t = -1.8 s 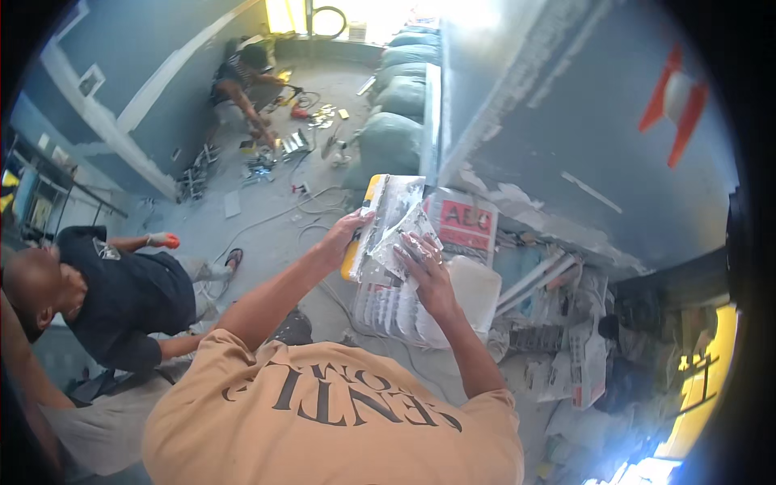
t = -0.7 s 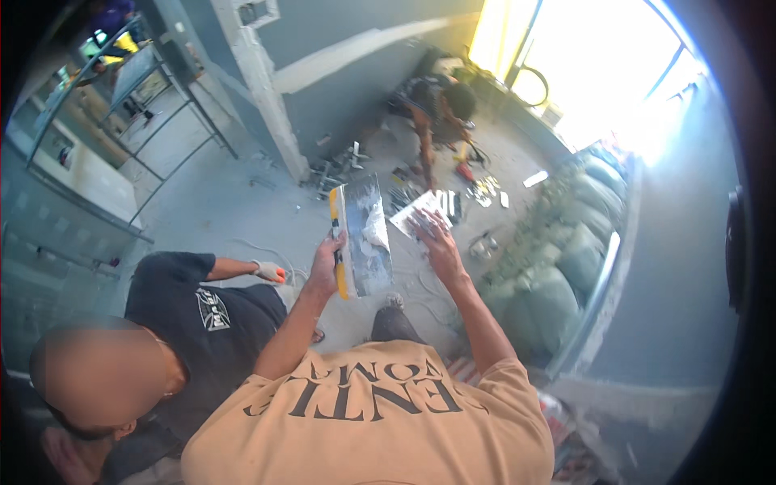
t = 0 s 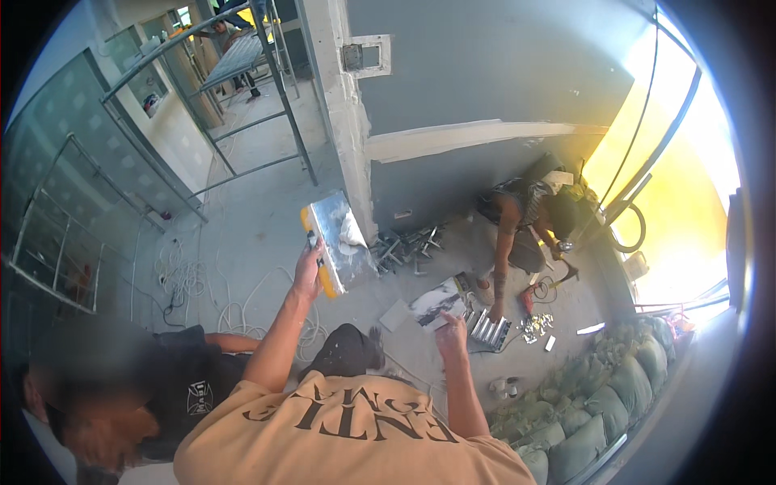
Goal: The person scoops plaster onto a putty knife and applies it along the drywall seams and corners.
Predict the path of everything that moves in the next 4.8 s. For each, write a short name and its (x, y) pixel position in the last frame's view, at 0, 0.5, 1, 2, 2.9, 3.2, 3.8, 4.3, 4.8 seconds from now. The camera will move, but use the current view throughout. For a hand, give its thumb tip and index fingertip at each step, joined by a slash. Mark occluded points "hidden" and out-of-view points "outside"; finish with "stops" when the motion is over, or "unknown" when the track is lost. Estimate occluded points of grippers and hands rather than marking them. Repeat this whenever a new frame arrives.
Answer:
wide taping knife with yellow handle: (338, 244) (288, 160) (268, 137) (247, 122) (224, 125) (229, 125) (235, 126) (231, 134) (244, 107)
small flat metal putty scraper: (439, 304) (353, 191) (286, 150) (311, 79) (289, 59) (304, 56) (300, 61) (283, 56) (252, 131)
left hand: (318, 238)/(328, 233) (269, 155)/(281, 155) (259, 135)/(263, 136) (241, 116)/(249, 118) (219, 118)/(228, 120) (225, 117)/(235, 120) (230, 118)/(241, 121) (225, 126)/(236, 130) (235, 102)/(241, 102)
right hand: (443, 312)/(449, 301) (357, 195)/(363, 185) (289, 148)/(294, 145) (309, 82)/(317, 76) (286, 67)/(291, 61) (298, 73)/(302, 62) (295, 76)/(298, 62) (281, 66)/(285, 55) (250, 133)/(260, 129)

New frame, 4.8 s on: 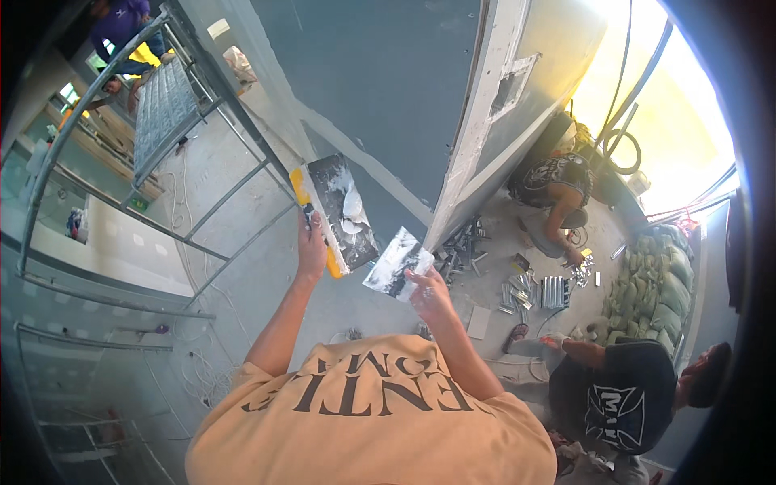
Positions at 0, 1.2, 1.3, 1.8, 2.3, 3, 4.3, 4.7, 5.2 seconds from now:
wide taping knife with yellow handle: (335, 216) (372, 259) (358, 267) (409, 264) (441, 235) (482, 236) (253, 331) (267, 319) (318, 306)
small flat metal putty scraper: (399, 264) (460, 247) (495, 218) (456, 242) (517, 254) (494, 269) outside hidden (592, 22)
left hand: (314, 214)/(311, 203) (366, 250)/(356, 242) (347, 253)/(336, 243) (404, 235)/(423, 237) (424, 225)/(428, 220) (470, 247)/(459, 223) (239, 321)/(237, 309) (253, 309)/(249, 296) (291, 296)/(299, 289)
right hand: (408, 274)/(410, 254) (468, 257)/(469, 239) (499, 229)/(504, 212) (468, 262)/(454, 250) (526, 269)/(522, 250) (496, 275)/(500, 247) unknown

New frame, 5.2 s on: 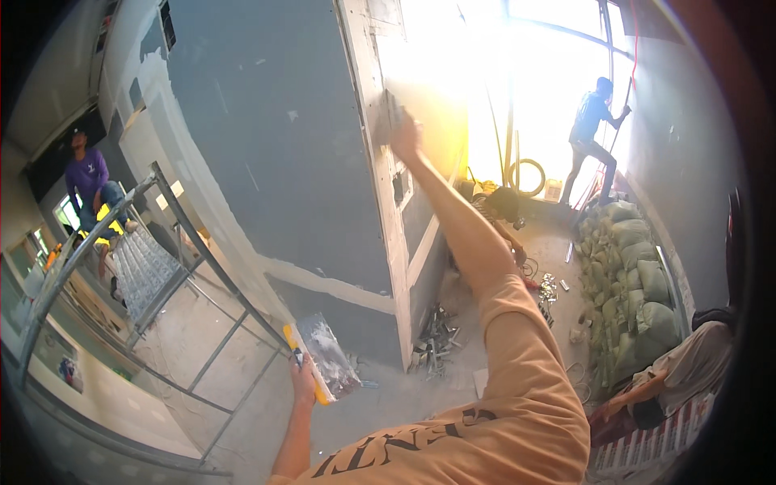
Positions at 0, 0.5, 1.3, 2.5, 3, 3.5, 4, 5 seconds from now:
wide taping knife with yellow handle: (321, 360) (335, 319) (342, 282) (272, 442) (284, 441) outside hidden outside
small flat metal putty scraper: (389, 116) (345, 327) (372, 263) (388, 133) (363, 51) (288, 434) hidden hidden
left hand: (300, 358)/(304, 355) (323, 319)/(342, 316) (339, 289)/(329, 280) (259, 439)/(252, 434) (268, 446)/(268, 441) outside unknown
right hand: (386, 127)/(387, 107) (378, 324)/(349, 321) (382, 271)/(384, 245) (398, 126)/(389, 121) (390, 51)/(376, 46) (299, 412)/(288, 437) unknown

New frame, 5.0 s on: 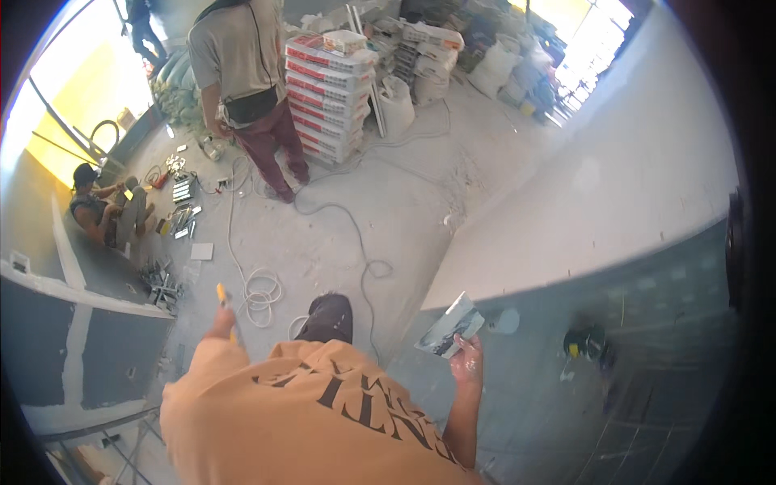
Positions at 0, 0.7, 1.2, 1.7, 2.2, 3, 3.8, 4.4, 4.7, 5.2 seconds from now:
wide taping knife with yellow handle: (228, 313) (278, 129) (337, 47) (352, 27) (351, 24) (352, 21) (335, 6) outside outside (395, 5)
small flat metal putty scraper: (450, 326) (362, 47) (344, 6) (338, 17) (339, 20) (345, 19) outside outside outside (404, 0)
left hand: (231, 309)/(224, 304) (279, 126)/(271, 127) (334, 44)/(330, 49) (351, 26)/(351, 30) (350, 21)/(349, 26) (350, 18)/(349, 24) (327, 5)/(328, 6) outside outside (387, 2)/(389, 4)
right hand: (456, 339)/(461, 321) (368, 48)/(367, 46) (351, 6)/(345, 3) (343, 16)/(335, 17) (343, 18)/(337, 20) (346, 16)/(337, 20) outside outside outside (409, 4)/(402, 0)

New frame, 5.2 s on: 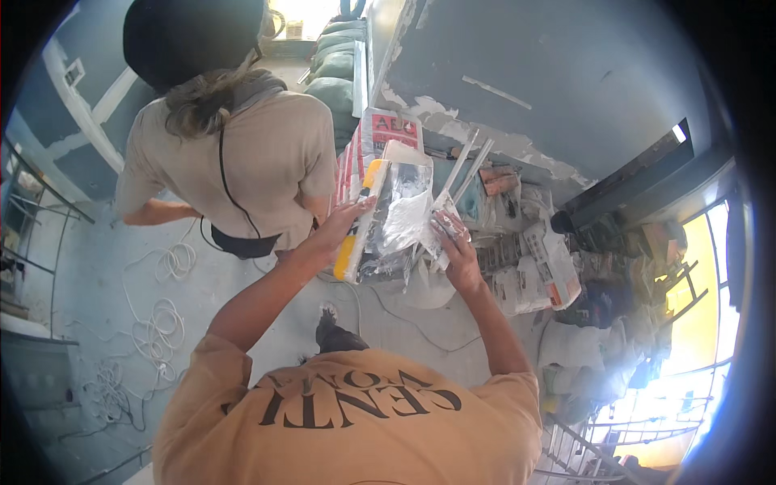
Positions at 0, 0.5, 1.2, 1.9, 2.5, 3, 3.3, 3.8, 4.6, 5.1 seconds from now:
wide taping knife with yellow handle: (388, 222) (220, 350) (46, 390) hidden hidden (40, 100) (55, 86) (58, 74) (30, 113) (38, 108)
small flat metal putty scraper: (444, 228) (390, 262) (68, 355) (59, 237) (31, 127) (48, 92) (64, 78) (73, 44) hidden hidden
left hand: (372, 199)/(383, 206) (178, 352)/(194, 339) (36, 398)/(40, 385) unknown
right hand: (447, 247)/(433, 225) (395, 302)/(397, 283) (80, 361)/(63, 354) (60, 234)/(58, 231) (32, 125)/(35, 122) (49, 91)/(51, 88) (65, 75)/(65, 76) (75, 41)/(74, 43) unknown

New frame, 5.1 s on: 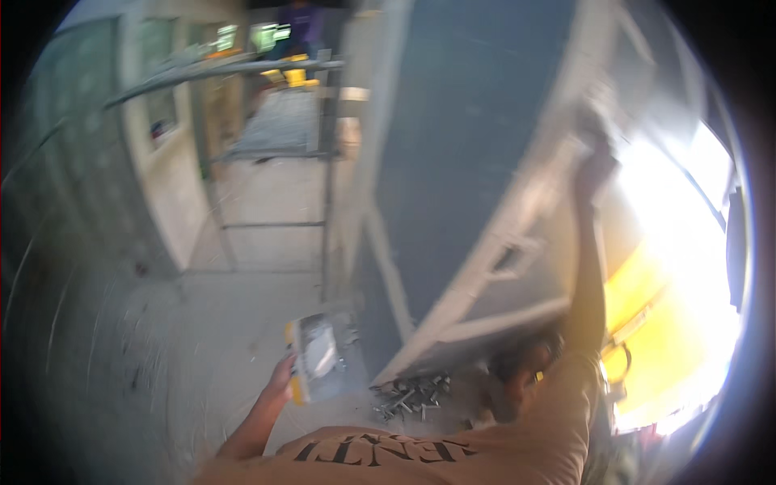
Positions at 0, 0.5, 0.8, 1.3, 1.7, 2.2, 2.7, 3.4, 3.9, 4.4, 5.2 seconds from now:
wide taping knife with yellow handle: (318, 358) (323, 353) (321, 337) (332, 313) (354, 340) (368, 352) (302, 339) (342, 346) (389, 351) (394, 352) (346, 364)
small flat metal putty scraper: (599, 121) (575, 135) (585, 163) (391, 351) (389, 358) (401, 365) (533, 273) (597, 129) (594, 130) (617, 148) (570, 154)
left hand: (284, 348)/(298, 348) (299, 346)/(314, 342) (298, 329)/(311, 330) (310, 289)/(324, 290) (341, 328)/(345, 322) (352, 334)/(358, 338) (286, 325)/(307, 327) (317, 336)/(332, 332) (366, 350)/(377, 340) (372, 350)/(382, 339) (324, 352)/(338, 348)
right hand: (580, 152)/(581, 126) (584, 145)/(592, 131) (582, 174)/(590, 162) (407, 348)/(406, 333) (398, 362)/(399, 345) (408, 362)/(399, 358) (534, 300)/(539, 292) (603, 149)/(594, 133) (594, 139)/(588, 131) (616, 157)/(614, 147) (584, 183)/(579, 157)

